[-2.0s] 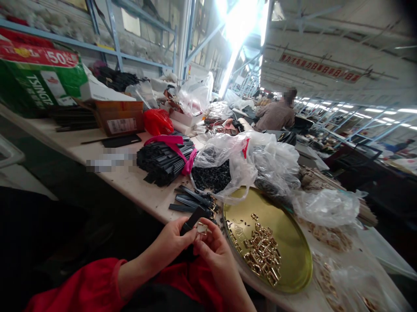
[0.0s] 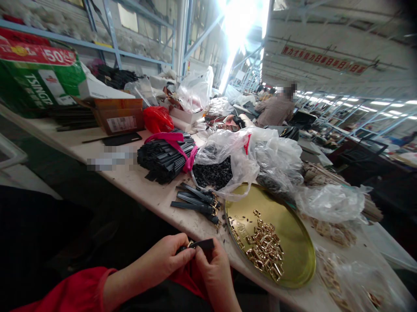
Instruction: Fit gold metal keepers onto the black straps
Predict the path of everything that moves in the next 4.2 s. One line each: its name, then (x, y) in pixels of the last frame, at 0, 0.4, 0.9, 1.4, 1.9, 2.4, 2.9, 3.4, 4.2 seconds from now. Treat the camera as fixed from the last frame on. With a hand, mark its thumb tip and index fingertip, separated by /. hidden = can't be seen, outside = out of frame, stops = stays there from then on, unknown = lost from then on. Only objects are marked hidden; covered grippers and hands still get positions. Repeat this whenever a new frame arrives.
black strap: (199, 245) (202, 222) (201, 200) (199, 189) (188, 201) (188, 206) (189, 196) (190, 205) (198, 226)
gold metal buckle: (191, 244) (194, 222) (196, 200) hidden hidden hidden hidden hidden hidden
left hand: (197, 250)/(187, 259) (199, 228)/(192, 236) (202, 202)/(193, 208) (194, 193)/(197, 195) (194, 199)/(192, 204) (189, 207)/(185, 214) (190, 196)/(189, 203) (187, 208)/(187, 214) (190, 228)/(191, 222)
right hand: (196, 247)/(197, 250) (197, 224)/(202, 229) (199, 201)/(200, 204) (208, 183)/(205, 187) (218, 180)/(214, 181) (216, 182)/(216, 183) (211, 182)/(210, 181) (196, 206)/(199, 210) (209, 220)/(199, 226)

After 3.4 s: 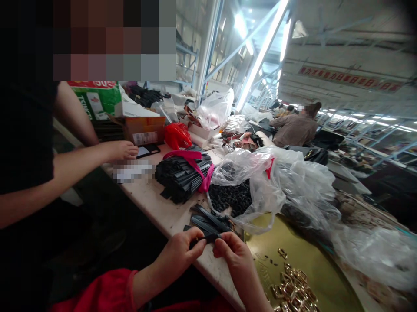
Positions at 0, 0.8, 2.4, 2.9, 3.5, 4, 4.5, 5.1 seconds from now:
black strap: (208, 237) (218, 267) hidden hidden (214, 291) (213, 297) outside outside
left hand: (205, 241)/(205, 248) (208, 270)/(209, 261) unknown
right hand: (216, 240)/(218, 245) (232, 263)/(217, 266) unknown

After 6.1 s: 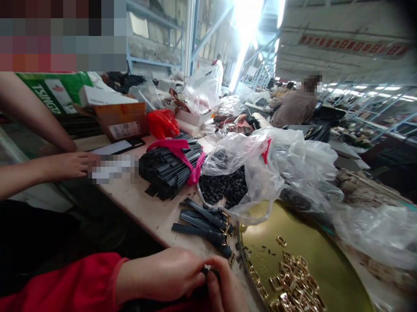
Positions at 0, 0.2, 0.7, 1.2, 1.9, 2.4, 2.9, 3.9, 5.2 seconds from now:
black strap: (206, 271) (213, 233) (194, 234) hidden hidden hidden hidden hidden hidden
black strap: hidden hidden hidden hidden (183, 266) (187, 240) (204, 227) (215, 259) (215, 283)
left hand: (202, 276)/(194, 296) (211, 238)/(207, 240) (164, 189)/(166, 188) (163, 187)/(164, 186) (190, 240)/(193, 241) (193, 223)/(193, 226) (198, 229)/(197, 233) (213, 264)/(211, 274) (214, 289)/(212, 309)
right hand: (211, 272)/(204, 265) (217, 234)/(212, 231) (214, 231)/(217, 219) (186, 269)/(179, 257) (178, 273)/(166, 294) (217, 198)/(217, 199) (221, 220)/(219, 214) (282, 241)/(282, 238) (231, 277)/(219, 251)

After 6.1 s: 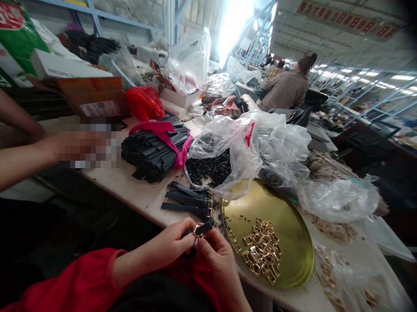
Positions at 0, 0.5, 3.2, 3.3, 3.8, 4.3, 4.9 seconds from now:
black strap: (201, 231) (186, 237) hidden (221, 225) (213, 266) (222, 225) (222, 237)
gold metal buckle: (197, 231) (209, 239) hidden hidden hidden hidden hidden
left hand: (196, 236)/(198, 239) (190, 244)/(188, 249) unknown
right hand: (198, 240)/(197, 230) (211, 246)/(210, 232) (293, 199)/(287, 194) (292, 223)/(284, 217) (254, 223)/(257, 222) (232, 236)/(227, 237) (232, 245)/(231, 240)

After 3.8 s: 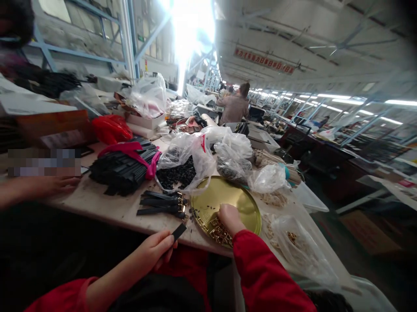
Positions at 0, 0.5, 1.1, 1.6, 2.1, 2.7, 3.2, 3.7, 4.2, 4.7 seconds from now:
black strap: (177, 232) (183, 207) (186, 218) (172, 236) (171, 234) (176, 225) (176, 218) (166, 198) (158, 201) (168, 220)
gold metal buckle: hidden (190, 215) (192, 219) (168, 237) (164, 237) (168, 229) hidden hidden hidden hidden
left hand: (178, 235)/(175, 246) (188, 210)/(185, 217) (185, 221)/(182, 233) (167, 240)/(166, 251) (168, 238)/(164, 247) (170, 231)/(165, 237) (171, 221)/(167, 227) (164, 198)/(164, 204) (161, 200)/(160, 206) (168, 221)/(164, 230)
right hand: (216, 208)/(219, 208) (191, 213)/(191, 217) (192, 220)/(194, 219) (172, 234)/(175, 236) (174, 232)/(172, 238) (173, 227)/(172, 229) (174, 220)/(174, 225) (180, 186)/(179, 187) (176, 183)/(175, 186) (172, 216)/(173, 214)

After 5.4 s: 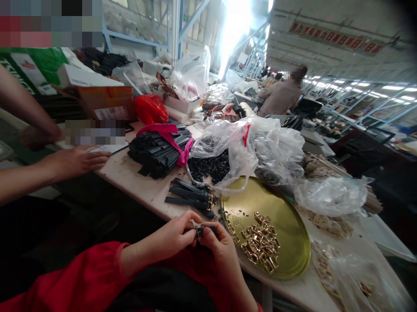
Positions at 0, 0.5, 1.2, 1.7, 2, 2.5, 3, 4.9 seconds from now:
black strap: (205, 231) (197, 249) (197, 274) (198, 257) (199, 247) (199, 220) (209, 211) hidden
gold metal buckle: (199, 231) (201, 244) hidden hidden hidden hidden hidden hidden
bunch of black straps with gold buckles: (192, 196) (192, 196) (192, 196) (192, 196) (192, 196) (192, 196) (201, 196) hidden
left hand: (196, 233)/(201, 227) (200, 247)/(193, 247) (201, 280)/(203, 278) (199, 262)/(190, 276) (200, 252)/(189, 266) (201, 219)/(197, 229) (185, 201)/(196, 189) (177, 188)/(181, 187)
right hand: (209, 228)/(203, 228) (204, 247)/(201, 251) (203, 272)/(202, 273) (202, 257)/(200, 258) (205, 247)/(200, 245) (204, 218)/(199, 217) (218, 213)/(218, 204) unknown

